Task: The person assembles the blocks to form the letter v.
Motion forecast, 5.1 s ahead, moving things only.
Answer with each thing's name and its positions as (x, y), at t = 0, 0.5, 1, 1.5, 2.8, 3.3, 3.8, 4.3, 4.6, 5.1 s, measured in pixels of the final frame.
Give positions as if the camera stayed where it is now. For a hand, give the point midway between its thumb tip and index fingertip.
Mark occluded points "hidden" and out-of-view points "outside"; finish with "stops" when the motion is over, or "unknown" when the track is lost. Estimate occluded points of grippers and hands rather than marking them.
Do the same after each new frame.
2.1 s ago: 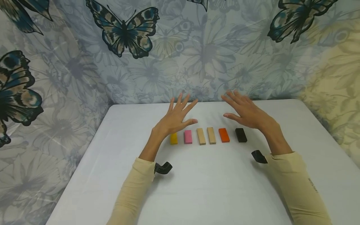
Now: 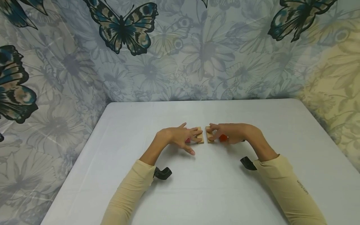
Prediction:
right hand: (223, 141) (220, 144) (219, 147) (218, 147) (218, 146) (218, 146) (217, 143) (218, 140) (218, 146) (218, 147)

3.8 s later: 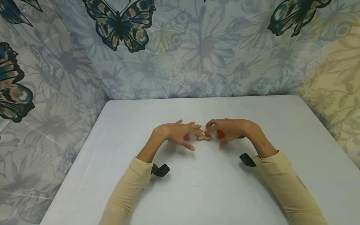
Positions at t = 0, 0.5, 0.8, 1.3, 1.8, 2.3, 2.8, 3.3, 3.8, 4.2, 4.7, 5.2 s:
orange block: (221, 133) (221, 133) (221, 133) (221, 133) (221, 133) (221, 133) (221, 133) (218, 133) (220, 125) (211, 115) (209, 117) (209, 119)

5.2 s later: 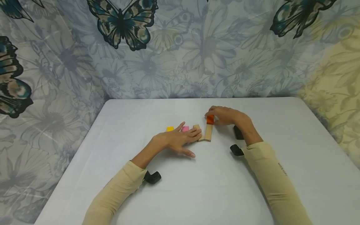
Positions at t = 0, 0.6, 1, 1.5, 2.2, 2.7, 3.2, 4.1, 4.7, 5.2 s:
black block: (238, 133) (238, 133) (238, 133) (238, 133) (238, 133) (238, 133) (238, 133) (239, 131) (236, 115) (224, 102)
right hand: (215, 121) (215, 123) (215, 123) (215, 122) (216, 121) (226, 121) (240, 132) (244, 135) (240, 120) (227, 106)

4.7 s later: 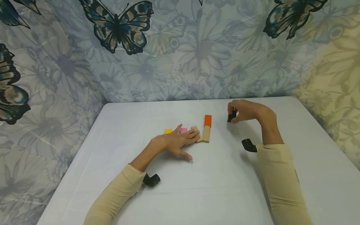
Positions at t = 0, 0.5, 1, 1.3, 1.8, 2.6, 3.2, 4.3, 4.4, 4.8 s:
black block: (232, 116) (219, 103) (211, 107) (211, 110) stops
right hand: (237, 120) (224, 107) (215, 109) (216, 109) (217, 112) (215, 113) (215, 113) (214, 118) (215, 120) (214, 122)

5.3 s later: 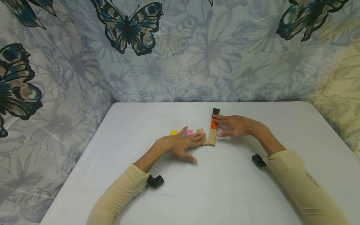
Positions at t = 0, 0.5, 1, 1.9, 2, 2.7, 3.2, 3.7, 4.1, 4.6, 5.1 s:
pink block: (190, 134) (190, 134) (190, 134) (190, 134) (190, 134) (190, 135) (194, 119) (196, 118) (196, 121) (197, 123) (197, 124)

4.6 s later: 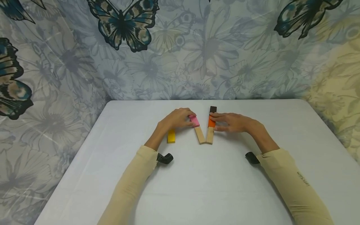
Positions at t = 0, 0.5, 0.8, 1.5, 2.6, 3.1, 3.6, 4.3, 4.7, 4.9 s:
yellow block: (172, 136) (172, 136) (172, 136) (172, 136) (172, 136) (171, 136) (173, 136) (184, 115) (190, 108) (190, 109)
left hand: (201, 121) (201, 123) (201, 122) (201, 122) (183, 132) (179, 139) (181, 137) (191, 117) (197, 110) (197, 110)

